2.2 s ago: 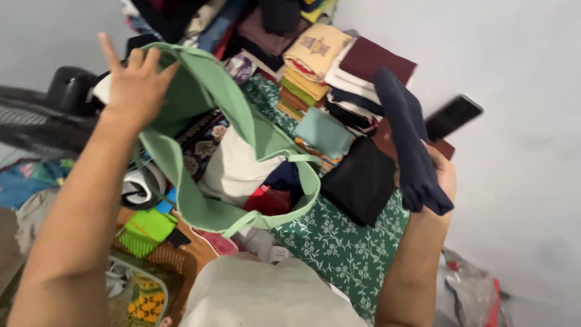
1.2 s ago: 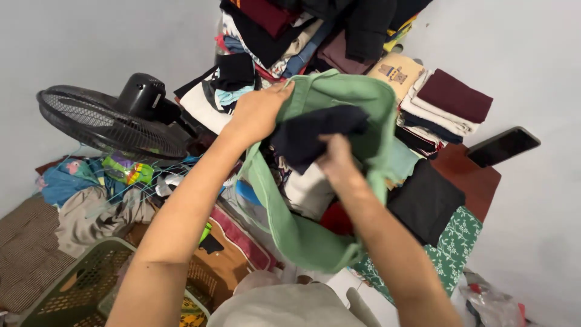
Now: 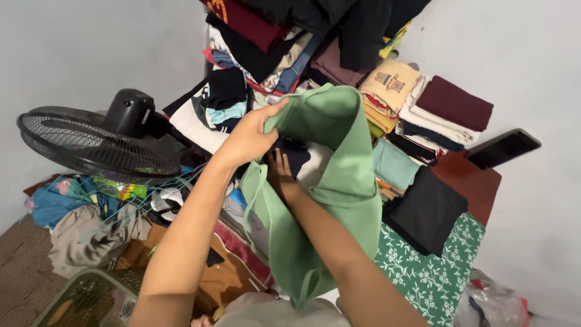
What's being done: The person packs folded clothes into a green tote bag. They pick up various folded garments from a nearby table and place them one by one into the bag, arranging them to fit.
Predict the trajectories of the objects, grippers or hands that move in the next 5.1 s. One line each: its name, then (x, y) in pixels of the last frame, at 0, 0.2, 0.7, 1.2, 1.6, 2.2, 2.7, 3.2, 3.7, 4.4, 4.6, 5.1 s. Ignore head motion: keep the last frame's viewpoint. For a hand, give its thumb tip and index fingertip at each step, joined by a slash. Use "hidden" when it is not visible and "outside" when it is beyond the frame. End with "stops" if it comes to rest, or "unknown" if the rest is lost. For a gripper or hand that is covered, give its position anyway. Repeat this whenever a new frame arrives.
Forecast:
green tote bag: (318, 186) (319, 185) (329, 175) (349, 179) (368, 185) (346, 178) (376, 172) (339, 177) (309, 171) (309, 171) (308, 170) (313, 166)
folded black garment: (427, 209) (427, 209) (427, 209) (427, 209) (427, 209) (427, 209) (427, 209) (427, 209) (427, 209) (437, 225) (440, 225) (455, 234)
folded white garment: (315, 165) (315, 165) (315, 165) (337, 186) (333, 190) (334, 190) (339, 183) (331, 188) (336, 187) (336, 202) (329, 197) (329, 197)
left hand: (275, 133)/(290, 97) (272, 133)/(287, 97) (332, 148)/(328, 135) (315, 210)/(337, 160) (309, 211)/(334, 164) (312, 213)/(342, 181) (319, 226)/(354, 190) (305, 217)/(343, 203) (311, 231)/(351, 202) (322, 218)/(325, 199) (311, 211)/(310, 181) (309, 210)/(304, 179)
right hand: (268, 171)/(261, 154) (266, 172)/(262, 156) (315, 175)/(313, 144) (430, 225)/(410, 184) (428, 225)/(421, 161) (401, 135)/(403, 134) (387, 253)/(384, 212) (426, 271)/(411, 269) (497, 215)/(502, 215) (455, 229)/(451, 236) (456, 230)/(455, 236) (418, 220)/(459, 222)

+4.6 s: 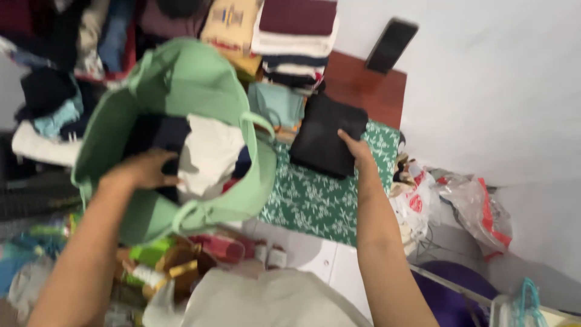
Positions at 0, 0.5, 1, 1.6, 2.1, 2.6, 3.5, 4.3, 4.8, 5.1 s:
green tote bag: (174, 144) (178, 137) (164, 147) (176, 151) (184, 161) (189, 155) (211, 151) (218, 157) (195, 142) (189, 147)
folded black garment: (328, 134) (338, 138) (331, 141) (325, 144) (321, 136) (337, 76) (174, 134) (206, 167) (199, 155) (203, 162)
left hand: (180, 183)/(173, 154) (178, 183)/(165, 155) (160, 185)/(146, 162) (155, 168)/(143, 138) (129, 151)/(123, 109) (103, 139)/(102, 99) (101, 127)/(104, 97) (136, 158)/(154, 117) (193, 195)/(239, 160) (195, 199)/(239, 163)
right hand: (339, 132)/(350, 137) (299, 141)/(335, 124) (293, 140)/(326, 121) (296, 135)/(328, 118) (313, 125)/(325, 114) (357, 63)/(363, 43) (192, 135)/(190, 124) (224, 164)/(245, 151) (241, 154)/(226, 127) (251, 139)/(236, 115)

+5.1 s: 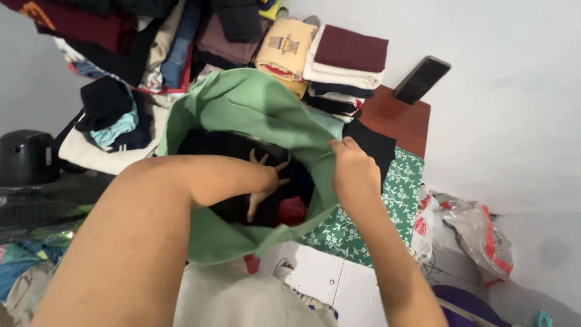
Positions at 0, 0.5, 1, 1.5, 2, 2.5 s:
green tote bag: (252, 163) (249, 167) (238, 174) (246, 176) stops
folded black garment: (372, 147) (372, 147) (372, 147) (372, 147) (377, 158) (380, 158)
left hand: (249, 215)/(290, 181) (238, 218)/(283, 192) (207, 212)/(247, 197) (186, 214)/(183, 184) (192, 166)/(206, 119) (200, 147)/(195, 101)
right hand: (345, 166)/(332, 142) (354, 170)/(340, 144) (393, 162)/(397, 150) (345, 146)/(372, 143) (359, 147)/(373, 144) (363, 142)/(376, 139)

